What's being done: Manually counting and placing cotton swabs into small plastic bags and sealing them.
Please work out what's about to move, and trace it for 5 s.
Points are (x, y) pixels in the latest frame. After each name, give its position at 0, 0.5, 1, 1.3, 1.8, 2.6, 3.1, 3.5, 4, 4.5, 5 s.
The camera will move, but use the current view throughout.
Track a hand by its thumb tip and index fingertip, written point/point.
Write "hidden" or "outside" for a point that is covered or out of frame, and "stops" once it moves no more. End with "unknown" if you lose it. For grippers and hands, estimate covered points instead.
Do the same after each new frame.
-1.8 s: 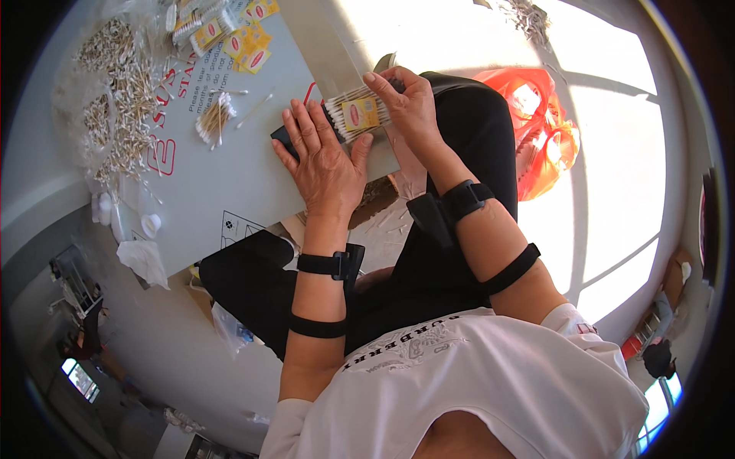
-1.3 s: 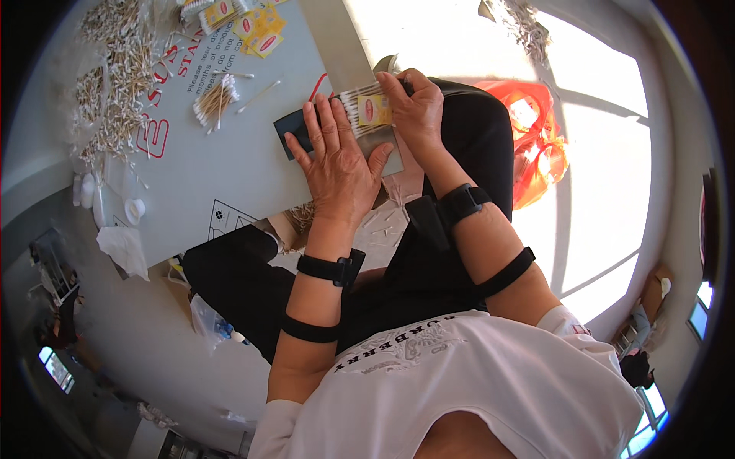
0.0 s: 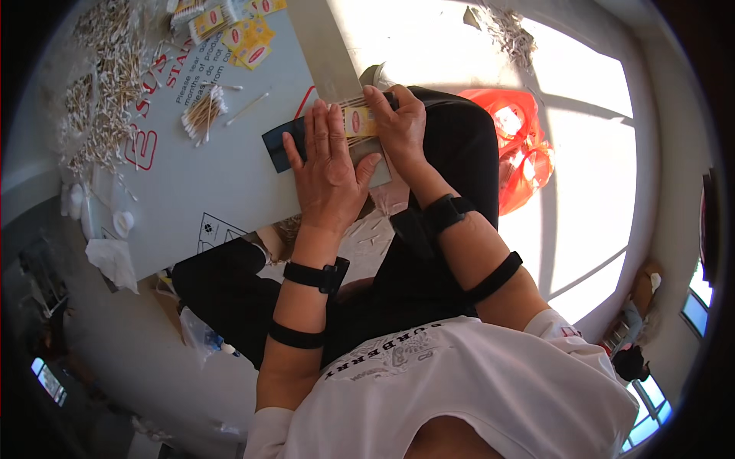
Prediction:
single cotton swab: (247, 108) (247, 108) (247, 108) (247, 108) (247, 108) (247, 108) (246, 128) (261, 158) (263, 161) hidden hidden
left hand: (374, 152)/(330, 104) (376, 155)/(316, 114) (379, 159)/(323, 118) (379, 157)/(321, 115) (384, 156)/(344, 103) (370, 151)/(336, 103) (222, 137)/(200, 123) (243, 155)/(233, 144) (224, 136)/(219, 128) (226, 138)/(219, 135) (226, 137)/(222, 134)
right hand: (365, 88)/(376, 106) (374, 86)/(379, 104) (380, 84)/(395, 107) (383, 84)/(392, 105) (401, 80)/(388, 103) (418, 73)/(421, 71) (262, 120)/(259, 113) (272, 162)/(268, 150) (265, 131)/(262, 124) (273, 153)/(270, 144) (260, 133)/(260, 130)

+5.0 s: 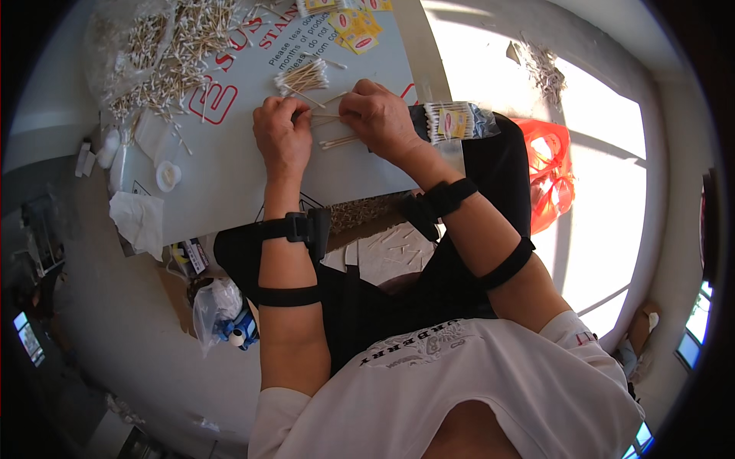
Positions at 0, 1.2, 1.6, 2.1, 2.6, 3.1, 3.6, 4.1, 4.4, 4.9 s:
first bunch of cotton swabs: (330, 126) (337, 150) (337, 143) (336, 138) stops
left hand: (306, 114)/(304, 109) (308, 116)/(300, 107) (303, 115)/(298, 104) (300, 109)/(298, 102) (305, 117)/(303, 111) (309, 119)/(306, 112) (304, 101)/(299, 94) (305, 105)/(301, 100) stops
right hand: (346, 116)/(348, 113) (323, 103)/(325, 95) (347, 101)/(349, 99) (345, 110)/(350, 107) (346, 116)/(347, 109) (343, 116)/(335, 99) (326, 101)/(330, 97) (333, 105)/(338, 104) (323, 82)/(325, 80) (329, 90)/(335, 91)

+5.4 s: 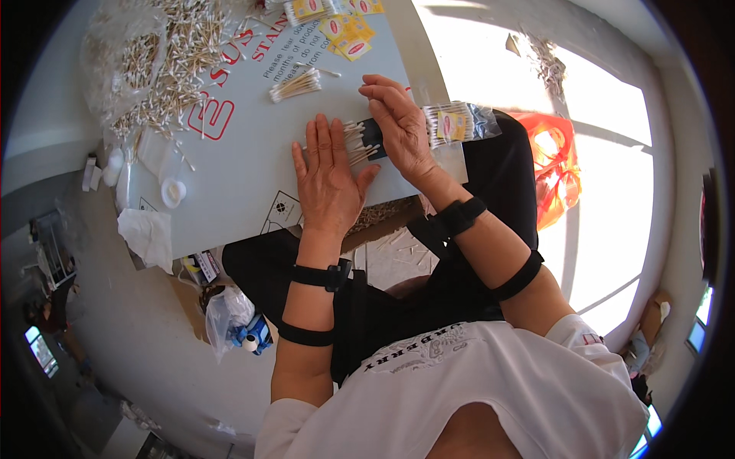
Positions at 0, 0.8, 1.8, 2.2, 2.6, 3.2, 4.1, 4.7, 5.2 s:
small clear swab bag with yellow label: (458, 123) (458, 123) (458, 123) (458, 123) (458, 123) (458, 123) (458, 123) (439, 125) (440, 124)
first bunch of cotton swabs: (350, 142) (338, 132) (358, 128) (351, 131) (354, 132) (358, 141) (355, 132) (386, 130) (412, 128)
left hand: (368, 163)/(332, 119) (316, 126)/(284, 105) (376, 147)/(336, 106) (354, 137)/(322, 102) (327, 121)/(301, 98) (375, 159)/(343, 116) (378, 165)/(346, 118) (398, 167)/(369, 119) (426, 151)/(391, 107)
right hand: (370, 104)/(359, 95) (366, 93)/(357, 77) (371, 113)/(369, 106) (373, 105)/(364, 84) (367, 109)/(360, 87) (368, 148)/(352, 115) (376, 150)/(360, 120) (428, 124)/(430, 88) (454, 107)/(459, 81)

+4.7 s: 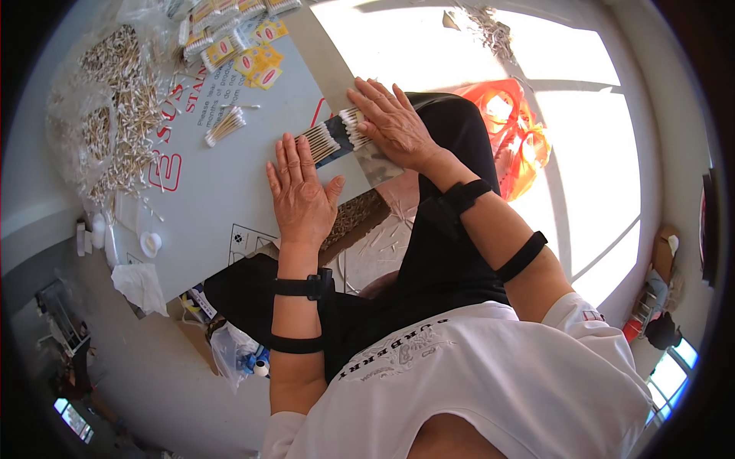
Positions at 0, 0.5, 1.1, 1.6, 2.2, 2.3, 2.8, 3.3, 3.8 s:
small clear swab bag with yellow label: (365, 124) (367, 122) (365, 127) (367, 125) (368, 125) (368, 126) (375, 123) (384, 116) (384, 116)
first bunch of cotton swabs: (318, 142) (338, 134) (342, 133) (352, 127) hidden hidden hidden hidden hidden
second bunch of cotton swabs: (225, 126) (225, 126) (225, 126) (225, 126) (225, 126) (225, 126) (224, 125) (249, 142) (255, 157)
single cotton swab: (243, 107) (243, 107) (243, 107) (243, 107) (243, 107) (243, 107) (243, 107) (243, 107) (255, 148)
left hand: (339, 174)/(298, 137) (357, 152)/(313, 120) (315, 128)/(295, 109) (326, 125)/(306, 105) (333, 122)/(308, 103) (338, 121)/(311, 101) (261, 139)/(229, 123) (278, 156)/(238, 135) (300, 186)/(264, 156)
right hand: (356, 126)/(351, 89) (376, 101)/(379, 74) (378, 91)/(363, 101) (386, 91)/(366, 101) (389, 105)/(382, 109) (388, 106)/(382, 109) (404, 93)/(406, 85) (276, 113)/(276, 100) (265, 133)/(268, 132)

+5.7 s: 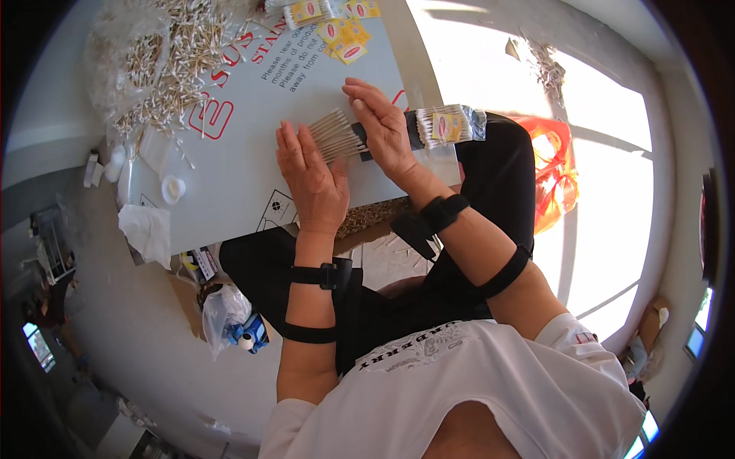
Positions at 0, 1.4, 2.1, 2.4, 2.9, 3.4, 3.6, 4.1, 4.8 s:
second bunch of cotton swabs: (333, 137) (340, 137) (339, 139) (338, 139) (341, 139) (352, 134) (354, 133) (356, 133) (350, 137)
right hand: (354, 103)/(344, 91) (354, 133)/(360, 131) (356, 135)/(356, 131) (356, 141)/(358, 135) (351, 129)/(360, 126) (369, 123)/(365, 106) (373, 131)/(367, 124) (368, 124)/(373, 117) (367, 112)/(364, 91)

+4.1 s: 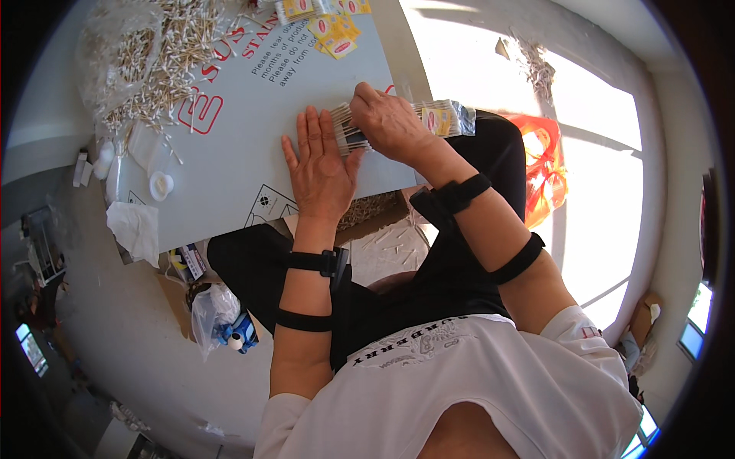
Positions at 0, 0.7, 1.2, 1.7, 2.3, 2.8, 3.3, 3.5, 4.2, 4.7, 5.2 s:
small clear swab bag with yellow label: (442, 119) (442, 119) (442, 119) (442, 119) (442, 119) (442, 119) (442, 119) (442, 119) (442, 119) (442, 119) (427, 123)
right hand: (357, 120)/(362, 113) (356, 107)/(354, 87) (375, 128)/(372, 115) (370, 153)/(372, 150) (366, 141)/(368, 139) (363, 125)/(362, 122) (361, 120)/(360, 114) (358, 140)/(355, 111) (348, 135)/(338, 101) (402, 101)/(402, 68) (420, 121)/(418, 88)

